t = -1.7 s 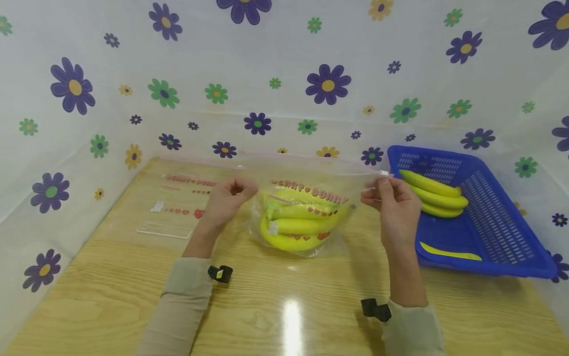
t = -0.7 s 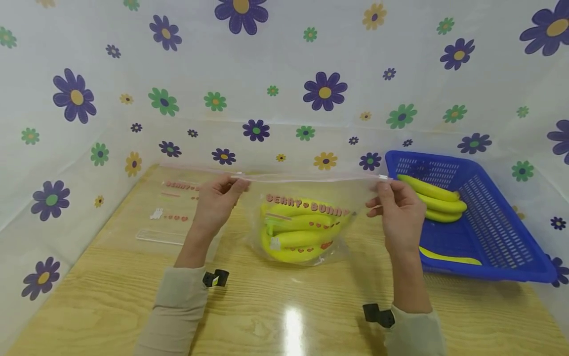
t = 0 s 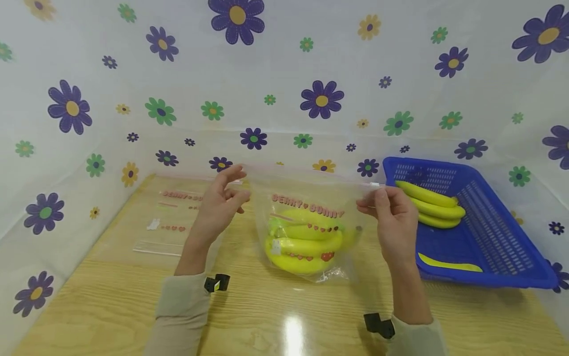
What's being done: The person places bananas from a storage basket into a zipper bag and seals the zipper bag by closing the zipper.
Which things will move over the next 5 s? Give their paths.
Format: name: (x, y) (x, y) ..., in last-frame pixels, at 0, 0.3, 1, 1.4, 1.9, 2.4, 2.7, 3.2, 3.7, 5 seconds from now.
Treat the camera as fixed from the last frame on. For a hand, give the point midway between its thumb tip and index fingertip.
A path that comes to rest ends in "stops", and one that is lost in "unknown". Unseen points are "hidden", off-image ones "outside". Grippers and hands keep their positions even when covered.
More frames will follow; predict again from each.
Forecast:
clear zipper bag filled with bananas: (306, 225) (307, 222) (305, 212) (306, 214) (308, 216) (307, 221) (308, 222) (309, 223) (309, 222) (304, 217)
left hand: (239, 177) (240, 174) (237, 174) (235, 175) (238, 175) (239, 175) (247, 182) (247, 191) (246, 187) (341, 186)

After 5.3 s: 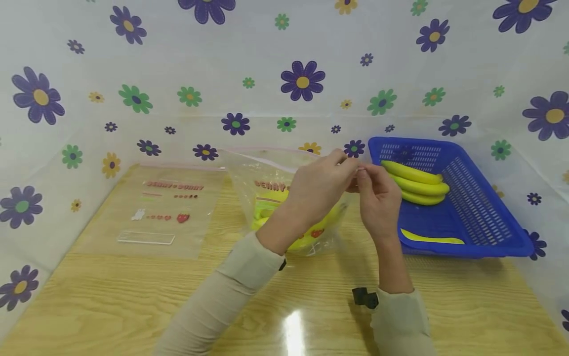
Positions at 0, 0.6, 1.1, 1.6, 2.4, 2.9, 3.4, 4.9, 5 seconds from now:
clear zipper bag filled with bananas: (289, 203) (289, 203) (288, 203) (284, 205) (286, 208) (285, 208) (288, 209) (297, 215) (300, 216)
left hand: (342, 172) (338, 174) (325, 174) (323, 187) (320, 187) (317, 187) (315, 187) (302, 186) (304, 185)
right hand: (344, 170) (346, 173) (342, 173) (330, 182) (329, 183) (327, 182) (328, 185) (321, 183) (320, 183)

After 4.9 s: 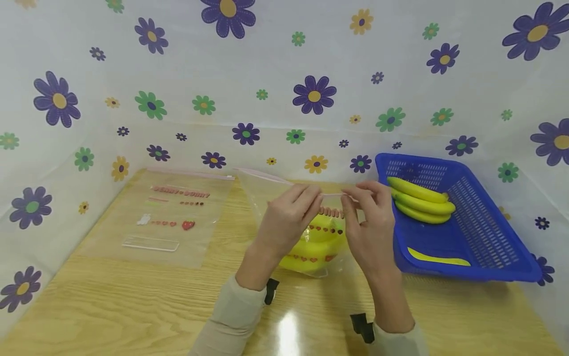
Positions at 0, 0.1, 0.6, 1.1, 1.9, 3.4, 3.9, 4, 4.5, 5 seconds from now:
left hand: (312, 196) (313, 196) (311, 195) (307, 195) (301, 198) (285, 189) (269, 183) (265, 182) (261, 176) (275, 218)
right hand: (330, 195) (329, 195) (326, 196) (323, 198) (316, 203) (311, 201) (314, 203) (315, 203) (318, 202) (322, 195)

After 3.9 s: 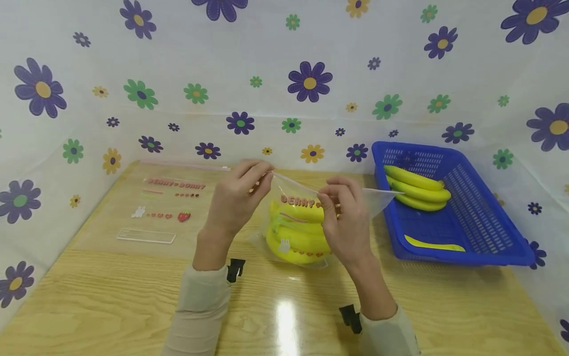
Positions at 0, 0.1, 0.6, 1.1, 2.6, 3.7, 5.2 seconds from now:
clear zipper bag filled with bananas: (301, 220) (301, 220) (302, 220) (304, 227) (301, 202) (297, 203) (298, 207)
left hand: (264, 174) (261, 173) (256, 166) (272, 209) (260, 198) (267, 195) (258, 213)
right hand: (310, 194) (311, 194) (314, 192) (318, 185) (319, 200) (300, 196) (312, 218)

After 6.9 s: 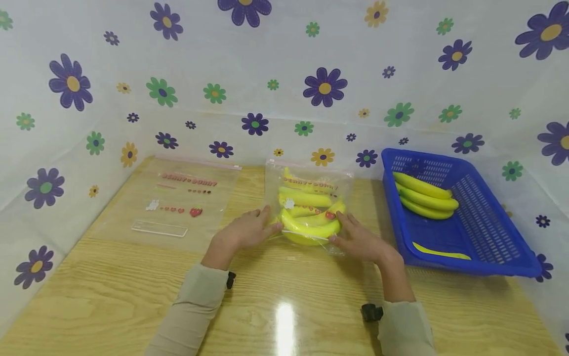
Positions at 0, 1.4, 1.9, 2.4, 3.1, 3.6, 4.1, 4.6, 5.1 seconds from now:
empty clear zipper bag with pink print: (175, 201) (175, 201) (175, 201) (175, 203) (182, 206) (186, 207) (184, 211) (182, 215) (179, 214)
right hand: (322, 220) (322, 221) (230, 233) (193, 234) (197, 245) (195, 253) (200, 237) stops

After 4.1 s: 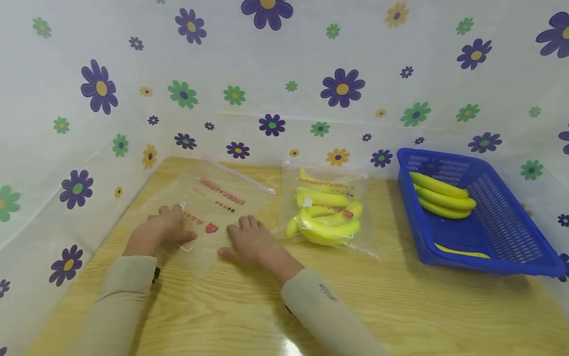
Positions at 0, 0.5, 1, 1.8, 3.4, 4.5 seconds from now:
right hand: (220, 236) (222, 234) (222, 233) (220, 239) (208, 239) (282, 206)

